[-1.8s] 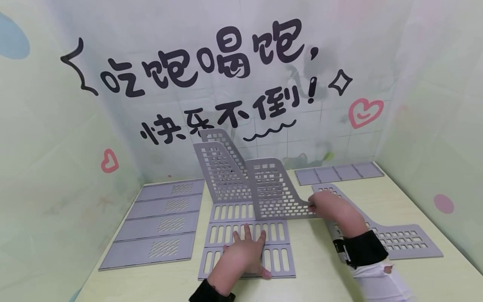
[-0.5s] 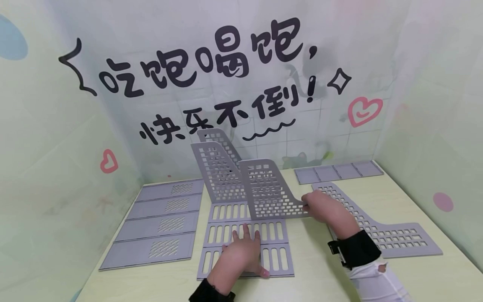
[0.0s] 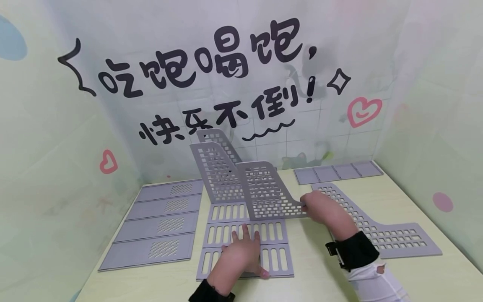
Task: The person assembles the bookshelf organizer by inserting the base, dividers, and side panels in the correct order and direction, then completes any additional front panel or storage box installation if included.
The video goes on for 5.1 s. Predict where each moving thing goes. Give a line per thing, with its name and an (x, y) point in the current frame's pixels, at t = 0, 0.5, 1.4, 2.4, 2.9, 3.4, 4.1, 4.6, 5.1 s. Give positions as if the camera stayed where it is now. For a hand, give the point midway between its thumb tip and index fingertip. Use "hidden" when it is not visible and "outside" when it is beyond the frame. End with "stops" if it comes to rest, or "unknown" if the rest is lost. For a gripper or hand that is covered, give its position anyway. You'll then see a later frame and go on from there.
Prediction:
gray perforated L-shaped divider: (266, 195) (264, 196) (259, 197) (233, 198) (224, 200) (220, 200) stops
gray perforated L-shaped divider: (365, 228) (365, 228) (365, 228) (365, 228) (365, 228) (365, 228) (365, 228) (365, 228) (348, 236)
right hand: (295, 211) (295, 211) (290, 211) (282, 214) (271, 209) (271, 209) (280, 210) (332, 205) (338, 205)

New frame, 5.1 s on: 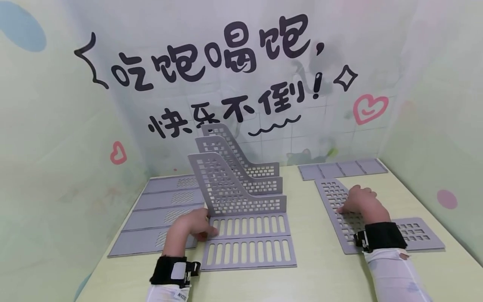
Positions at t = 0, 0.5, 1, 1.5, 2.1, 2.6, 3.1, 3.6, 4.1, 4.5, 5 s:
gray slotted organizer frame: (248, 226) (248, 225) (249, 226) (250, 225) (258, 221) (258, 221) (257, 221) (255, 222) (251, 222) (246, 223) (258, 245)
gray perforated L-shaped divider: (226, 190) (226, 190) (226, 190) (228, 190) (237, 186) stops
gray perforated L-shaped divider: (352, 222) (353, 223) (356, 222) (335, 192) (325, 197) (322, 198) (303, 199) (295, 205) (286, 200) (276, 202) (248, 208)
left hand: (209, 226) (207, 209) (207, 208) (209, 207) (218, 203) (216, 219) (216, 218) (214, 221) (212, 226) (211, 232) (211, 233)
right hand: (342, 200) (342, 202) (344, 201) (330, 169) (322, 186) (329, 206) (310, 208) (312, 218) (307, 221) (297, 220) (269, 225)

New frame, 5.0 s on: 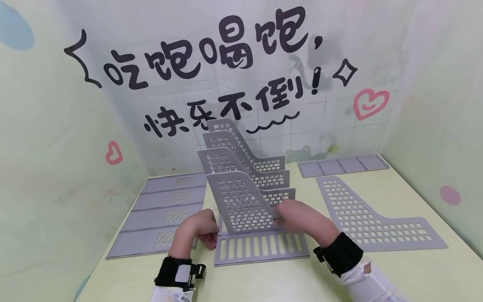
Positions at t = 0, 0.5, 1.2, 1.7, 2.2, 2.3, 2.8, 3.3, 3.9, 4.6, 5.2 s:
gray slotted organizer frame: (258, 245) (257, 246) (256, 246) (259, 245) (265, 241) (266, 241) (266, 235) stops
gray perforated L-shaped divider: (229, 166) (229, 166) (229, 166) (232, 165) (237, 166) (238, 165) (239, 159) (237, 153) stops
gray perforated L-shaped divider: (248, 207) (237, 210) (235, 209) (239, 207) (245, 207) (245, 205) (247, 199) (243, 196) stops
gray perforated L-shaped divider: (360, 222) (360, 222) (360, 222) (360, 222) (360, 222) (360, 222) (358, 224) (357, 218) (350, 184) (344, 209) (337, 210)
left hand: (210, 234) (214, 234) (218, 236) (218, 232) (222, 228) (223, 227) (226, 220) (223, 225) (220, 233) (220, 244) (220, 246)
right hand: (268, 224) (259, 224) (255, 223) (264, 223) (326, 200) (332, 199) (341, 209) (343, 190) (349, 174) (344, 201) (337, 207)

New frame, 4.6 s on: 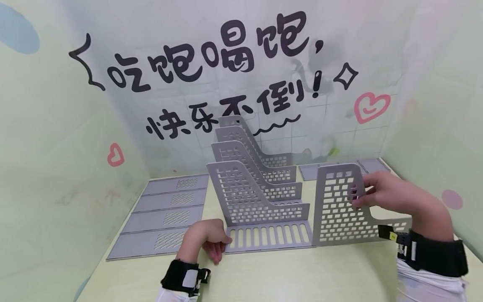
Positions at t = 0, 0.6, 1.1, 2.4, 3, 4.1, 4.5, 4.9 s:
gray slotted organizer frame: (267, 236) (267, 236) (252, 236) (263, 207) (262, 207) (262, 206) (264, 205) (271, 200)
gray perforated L-shaped divider: (239, 156) (239, 156) (239, 156) (239, 156) (239, 156) (239, 156) (236, 159) (249, 177)
gray perforated L-shaped divider: (245, 199) (245, 199) (245, 199) (245, 199) (245, 199) (242, 181) (241, 189) (252, 204)
gray perforated L-shaped divider: (343, 213) (337, 214) (287, 221) (257, 224) (246, 226) (247, 225) (240, 226) (246, 233)
left hand: (222, 246) (221, 248) (222, 248) (221, 248) (220, 249) (207, 172) (195, 174) (187, 186)
right hand: (344, 203) (337, 209) (289, 217) (281, 232) (267, 239) (301, 211) (302, 206) (314, 193)

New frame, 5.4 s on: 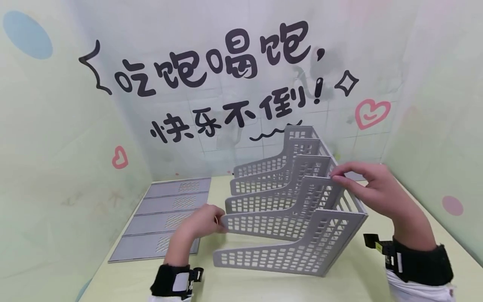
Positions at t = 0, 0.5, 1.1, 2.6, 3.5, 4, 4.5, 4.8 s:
gray perforated L-shaped divider: (294, 222) (287, 229) stops
large gray grooved panel: (165, 216) (165, 216) (167, 219) (195, 222) (206, 220) stops
left hand: (219, 230) (198, 219) (196, 227) (219, 241) (226, 182) (234, 183) (232, 182) (228, 196)
right hand: (326, 182) (314, 178) (325, 181) (318, 183) stops

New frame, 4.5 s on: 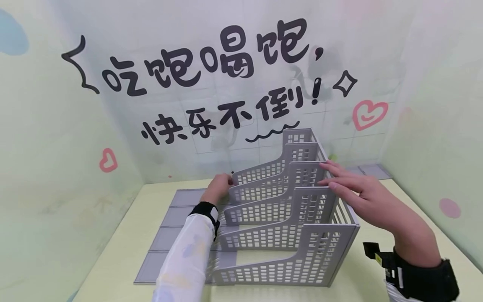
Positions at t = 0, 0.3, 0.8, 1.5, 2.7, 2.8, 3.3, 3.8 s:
left hand: (227, 185) (223, 199) (227, 204) (227, 200) (222, 222) (222, 224) (220, 232) (219, 237)

